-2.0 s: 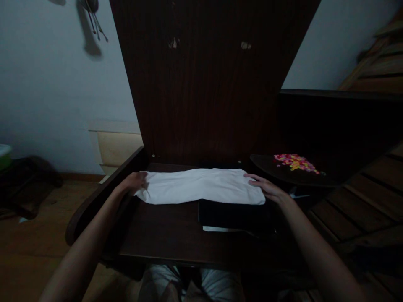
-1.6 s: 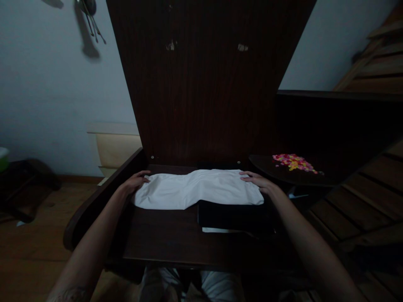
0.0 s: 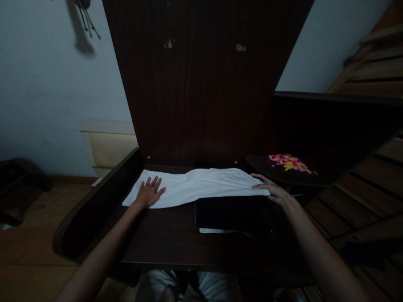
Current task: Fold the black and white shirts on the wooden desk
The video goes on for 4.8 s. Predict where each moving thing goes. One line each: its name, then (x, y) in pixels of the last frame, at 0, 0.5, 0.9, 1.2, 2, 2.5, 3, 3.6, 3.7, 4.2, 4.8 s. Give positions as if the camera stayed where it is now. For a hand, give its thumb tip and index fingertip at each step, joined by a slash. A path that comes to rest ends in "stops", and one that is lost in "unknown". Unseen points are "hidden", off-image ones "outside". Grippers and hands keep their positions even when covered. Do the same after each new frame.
left hand: (164, 188)/(161, 180) (184, 211)/(191, 195) (181, 210)/(186, 204) (191, 198)/(193, 191) (201, 204)/(209, 198) (204, 197)/(204, 194) (187, 171)/(190, 174) (187, 171)/(185, 175) (186, 171)/(183, 177) (179, 172)/(180, 170) (193, 192)/(190, 179)
right hand: (251, 188)/(248, 176) (221, 203)/(216, 196) (223, 204)/(218, 206) (214, 187)/(215, 193) (195, 173)/(198, 173) (195, 167)/(201, 169) (209, 172)/(208, 174) (219, 174)/(223, 173) (222, 173)/(225, 172) (223, 169)/(221, 165) (209, 205)/(205, 186)

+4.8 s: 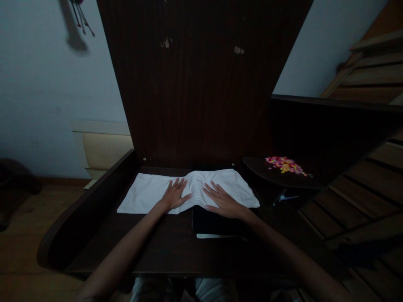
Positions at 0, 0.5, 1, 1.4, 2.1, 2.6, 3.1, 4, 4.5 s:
left hand: (190, 195)/(187, 182) (184, 196)/(183, 186) (170, 197)/(164, 183) (179, 193)/(180, 188) (188, 199)/(186, 189) (184, 189)/(184, 182) (204, 169)/(208, 168) (238, 184)/(240, 184) (240, 181)/(236, 173)
right hand: (206, 209)/(202, 190) (218, 208)/(211, 193) (249, 195)/(253, 193) (253, 190)/(250, 202) (248, 187)/(250, 185) (239, 182)/(241, 176) (232, 176)/(235, 172) (248, 188)/(245, 182) unknown

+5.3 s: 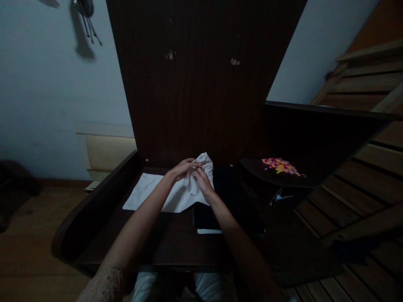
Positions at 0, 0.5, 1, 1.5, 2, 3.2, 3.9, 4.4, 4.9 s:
white shirt: (183, 190) (181, 190) (175, 183) (163, 192) (161, 191) (157, 191) stops
left hand: (202, 165)/(201, 164) (187, 176)/(190, 169) (178, 166)/(181, 154) (145, 179)/(151, 172) unknown
right hand: (192, 173)/(189, 166) (203, 175)/(199, 173) (184, 201)/(188, 177) (186, 203)/(181, 199) (183, 199)/(180, 198) (185, 185)/(182, 183) (186, 188)/(182, 185) (179, 187)/(184, 185) (178, 192)/(176, 187)

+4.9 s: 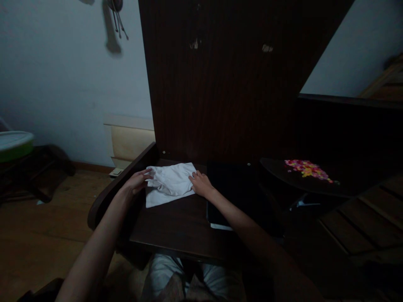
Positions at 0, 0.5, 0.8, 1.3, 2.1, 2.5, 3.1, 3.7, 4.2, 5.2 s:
white shirt: (171, 183) (172, 177) (177, 176) (177, 174) (172, 182) (174, 184) (171, 185) (170, 184) (174, 189) (173, 187)
left hand: (154, 178)/(156, 169) (171, 155)/(169, 143) (181, 146)/(178, 134) (179, 145)/(176, 134) (156, 183)/(154, 171) (153, 183)/(151, 168) (149, 193)/(148, 182) (175, 206)/(173, 187) (157, 207)/(172, 191) (157, 179)/(154, 173)
right hand: (193, 186)/(190, 180) (196, 182)/(197, 178) (186, 194)/(189, 194) (183, 184)/(184, 173) (191, 192)/(186, 193) (199, 180)/(191, 176) (191, 181)/(196, 176) (190, 180)/(191, 177) (194, 178)/(196, 181) (187, 190)/(188, 185)

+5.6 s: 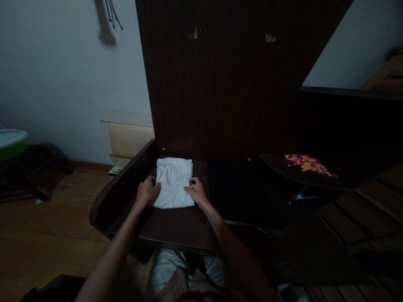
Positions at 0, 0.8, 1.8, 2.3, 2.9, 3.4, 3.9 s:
left hand: (159, 183)/(155, 180) (154, 189)/(151, 182) (182, 196)/(183, 186) (182, 203)/(179, 185) (192, 207)/(180, 190) (169, 188)/(160, 183) (166, 191)/(162, 185)
right hand: (185, 188)/(188, 181) (184, 191)/(186, 191) (187, 190)/(183, 181) (187, 190)/(190, 181) (184, 178)/(188, 171) (189, 171)/(193, 167) (183, 170)/(186, 169)

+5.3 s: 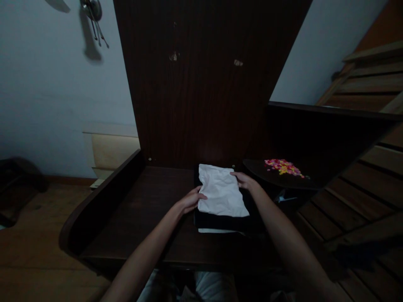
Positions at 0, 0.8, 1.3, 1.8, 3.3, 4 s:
white shirt: (221, 191) (225, 192) (225, 192) (224, 193) (230, 193) (229, 192)
left hand: (209, 200)/(211, 187) (216, 199)/(215, 188) (209, 174)/(199, 162) (206, 171)/(203, 160) (212, 188)/(203, 176) (172, 202)/(173, 191)
right hand: (230, 174)/(227, 173) (238, 190)/(239, 187) (244, 211)/(241, 184) (236, 178)/(240, 174) (235, 180)/(238, 177) (173, 205)/(172, 191)

